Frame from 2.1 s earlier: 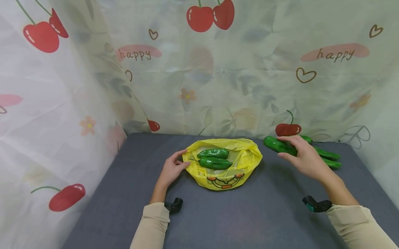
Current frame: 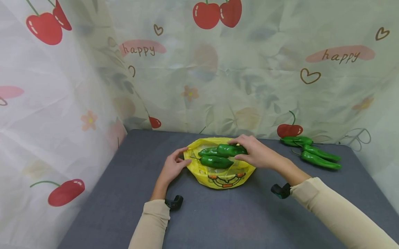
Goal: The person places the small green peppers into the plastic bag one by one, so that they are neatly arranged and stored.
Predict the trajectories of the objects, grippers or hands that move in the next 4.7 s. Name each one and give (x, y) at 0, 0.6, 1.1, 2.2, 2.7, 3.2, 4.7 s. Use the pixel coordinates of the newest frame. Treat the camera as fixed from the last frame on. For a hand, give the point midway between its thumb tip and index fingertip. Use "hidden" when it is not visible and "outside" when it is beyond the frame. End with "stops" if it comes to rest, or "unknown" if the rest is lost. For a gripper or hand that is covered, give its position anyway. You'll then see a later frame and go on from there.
small green pepper: (233, 150) (223, 156) (217, 162) (217, 171) stops
right hand: (230, 150) (221, 156) (215, 161) (213, 159) (213, 154) (220, 147) unknown

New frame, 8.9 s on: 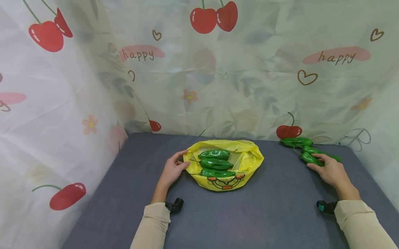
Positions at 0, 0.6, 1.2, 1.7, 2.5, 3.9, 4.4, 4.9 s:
small green pepper: (317, 161) (314, 160) (307, 153) (298, 144) (284, 137) (250, 138) (238, 142) (224, 145)
right hand: (307, 157) (302, 156) (295, 149) (291, 143) (275, 136) (244, 138) (230, 142) (217, 143)

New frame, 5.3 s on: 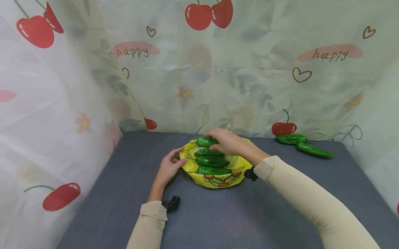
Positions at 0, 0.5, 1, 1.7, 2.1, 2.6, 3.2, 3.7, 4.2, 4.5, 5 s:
small green pepper: (213, 143) (213, 145) (219, 155) stops
right hand: (206, 143) (205, 143) (208, 140) (212, 136) (223, 136) (236, 136) (248, 138) (260, 138) (270, 140) (277, 140) (282, 142)

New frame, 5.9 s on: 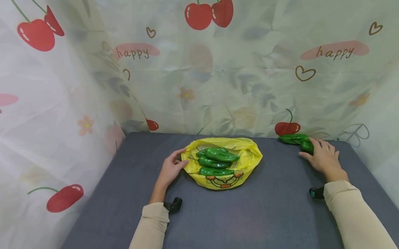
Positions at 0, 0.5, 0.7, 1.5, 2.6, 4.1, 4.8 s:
small green pepper: (316, 149) (316, 151) (315, 151) (307, 147) (283, 140) (250, 140) (233, 150)
right hand: (300, 143) (303, 146) (303, 148) (294, 145) (274, 139) (243, 140) (227, 150)

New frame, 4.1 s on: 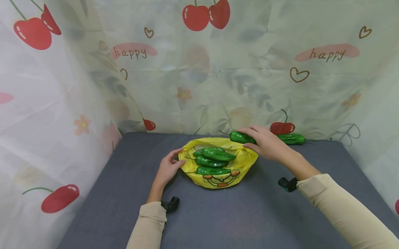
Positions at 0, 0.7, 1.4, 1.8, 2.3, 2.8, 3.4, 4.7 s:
small green pepper: (246, 139) (230, 149) (218, 157) (215, 158) (213, 160) (213, 163) stops
right hand: (239, 139) (224, 149) (212, 157) (210, 157) (207, 158) (207, 158) (214, 151) (244, 139)

